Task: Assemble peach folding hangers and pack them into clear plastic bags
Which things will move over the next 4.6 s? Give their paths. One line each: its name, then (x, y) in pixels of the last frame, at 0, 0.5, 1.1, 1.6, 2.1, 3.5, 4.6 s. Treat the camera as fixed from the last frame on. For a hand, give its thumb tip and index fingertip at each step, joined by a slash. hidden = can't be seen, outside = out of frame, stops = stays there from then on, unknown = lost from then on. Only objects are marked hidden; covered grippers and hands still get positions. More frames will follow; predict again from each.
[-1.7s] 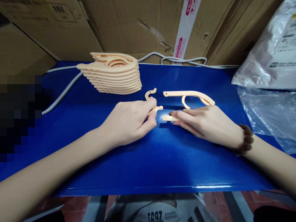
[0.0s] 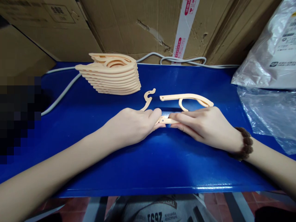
peach folding hanger body: (190, 107) (185, 110) (186, 109) (187, 109) (189, 106) (184, 111) (184, 111)
left hand: (163, 122)/(151, 122) (165, 126)/(149, 124) (165, 125)/(149, 124) (162, 124)/(149, 124) (162, 125)/(147, 128) (161, 121)/(150, 125) (161, 124)/(150, 125)
right hand: (173, 125)/(170, 119) (174, 127)/(166, 121) (174, 126)/(166, 120) (174, 125)/(167, 119) (174, 124)/(167, 116) (172, 128)/(167, 124) (172, 127)/(167, 124)

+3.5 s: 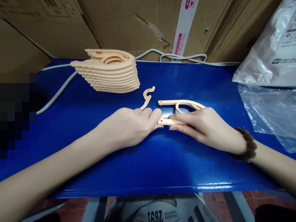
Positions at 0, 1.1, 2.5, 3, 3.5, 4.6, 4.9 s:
peach folding hanger body: (185, 109) (185, 109) (187, 106) (186, 104) (181, 103) (181, 109) (179, 109)
small peach hanger hook piece: (156, 124) hidden (152, 124) (154, 121) (150, 116) (141, 113) (149, 119)
left hand: (161, 120)/(149, 124) (161, 122)/(150, 124) (158, 123)/(147, 126) (158, 119)/(149, 123) (155, 115)/(147, 118) (151, 120)/(152, 121) (148, 111)/(156, 112)
right hand: (172, 127)/(167, 123) (172, 126)/(168, 123) (174, 123)/(171, 119) (174, 122)/(171, 117) (176, 119)/(176, 110) (185, 99)/(177, 105) (184, 101)/(175, 100)

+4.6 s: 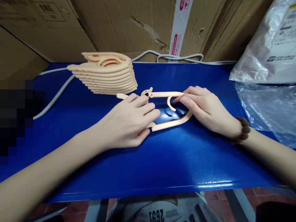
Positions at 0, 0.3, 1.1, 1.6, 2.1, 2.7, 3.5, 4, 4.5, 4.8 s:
peach folding hanger body: (178, 109) (176, 109) (178, 108) (180, 107) (180, 106) (179, 106) (169, 120) (162, 126) (163, 131) (162, 133)
small peach hanger hook piece: (139, 114) (147, 120) (159, 111) (164, 111) (165, 115) (167, 119) (160, 114) (161, 112) (166, 116) (167, 119)
left hand: (149, 121)/(150, 122) (145, 112)/(153, 112) (151, 115)/(161, 115) (148, 115)/(167, 116) (159, 128)/(166, 122) (159, 126)/(170, 117) (152, 114)/(161, 104) (157, 120)/(159, 115) (155, 124)/(163, 121) (161, 125)/(163, 124)
right hand: (182, 99)/(175, 105) (181, 101)/(172, 100) (180, 99)/(178, 98) (181, 98)/(183, 101) (179, 100)/(182, 101) (179, 104)/(184, 106) (170, 126)/(178, 125) (164, 142)/(166, 136) (161, 96)/(155, 91) (154, 90)/(153, 91)

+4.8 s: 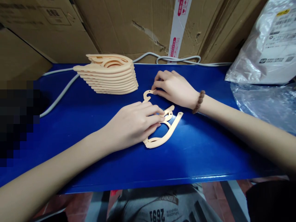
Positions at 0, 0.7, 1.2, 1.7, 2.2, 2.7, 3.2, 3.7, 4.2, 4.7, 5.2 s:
peach folding hanger body: (162, 129) (149, 113) (149, 111) (152, 111) (153, 111) (155, 109) stops
small peach hanger hook piece: (166, 117) (157, 104) (156, 101) (157, 102) hidden hidden hidden hidden hidden hidden hidden
small peach hanger hook piece: (147, 97) (197, 83) (203, 96) (192, 90) (187, 101) (183, 108) (183, 110) (180, 110) (179, 110) (179, 112) (182, 110)
left hand: (161, 122)/(163, 122) (148, 105)/(153, 106) (148, 102)/(151, 103) (165, 125)/(168, 108) (162, 120)/(160, 117) (164, 119)/(159, 118) (163, 119)/(163, 116) (163, 120)/(162, 120) stops
right hand: (154, 90)/(154, 91) (213, 66)/(219, 63) (195, 84)/(196, 80) (191, 94)/(181, 88) (185, 106)/(179, 104) (181, 112)/(180, 118) (176, 116)/(176, 119) (177, 115)/(172, 113) (178, 116)/(174, 110) (178, 116)/(174, 111) (175, 114)/(179, 121)

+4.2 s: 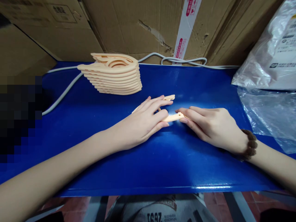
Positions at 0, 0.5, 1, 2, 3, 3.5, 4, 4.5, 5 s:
peach folding hanger body: (160, 112) (159, 112) (159, 112) (160, 114) (162, 119) (159, 123) stops
small peach hanger hook piece: hidden hidden hidden hidden hidden (167, 104) (164, 101) (163, 100) (161, 97)
small peach hanger hook piece: (185, 116) (185, 117) (189, 116) (186, 119) (192, 130) (197, 140) (197, 144) (191, 127) (180, 130)
left hand: (167, 123)/(166, 123) (168, 124)/(168, 123) (167, 123)/(165, 122) (168, 125)/(163, 126) (167, 131)/(164, 133) (163, 123)/(170, 116) (161, 119)/(167, 104) (161, 117)/(167, 106) (161, 114)/(166, 104)
right hand: (183, 121)/(178, 114) (182, 121)/(178, 115) (180, 119)/(183, 126) (181, 122)/(186, 117) (180, 130)/(191, 131) (183, 143)/(197, 141) (177, 158)/(185, 134) (178, 143)/(181, 118) (176, 150)/(177, 126)

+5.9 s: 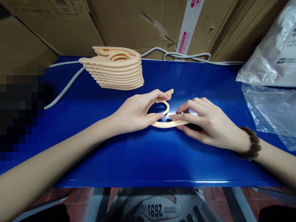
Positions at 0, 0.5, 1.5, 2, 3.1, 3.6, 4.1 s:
peach folding hanger body: (162, 113) (162, 112) (174, 117) (172, 111) (173, 109) (172, 113) (174, 110)
small peach hanger hook piece: (167, 97) (170, 99) (161, 116) (158, 116) (158, 115) (158, 118) (160, 117)
small peach hanger hook piece: (174, 117) (174, 112) (168, 106) (166, 102) hidden hidden hidden
left hand: (165, 115)/(170, 101) (165, 114)/(171, 103) (161, 123)/(173, 102) (167, 123)/(173, 95) (167, 125)/(176, 93) (167, 129)/(176, 93) (166, 120)/(178, 90)
right hand: (181, 125)/(172, 119) (178, 119)/(171, 115) (175, 137)/(170, 111) (186, 107)/(186, 105) (188, 107)/(192, 117) (185, 111)/(199, 119) (194, 100)/(194, 115)

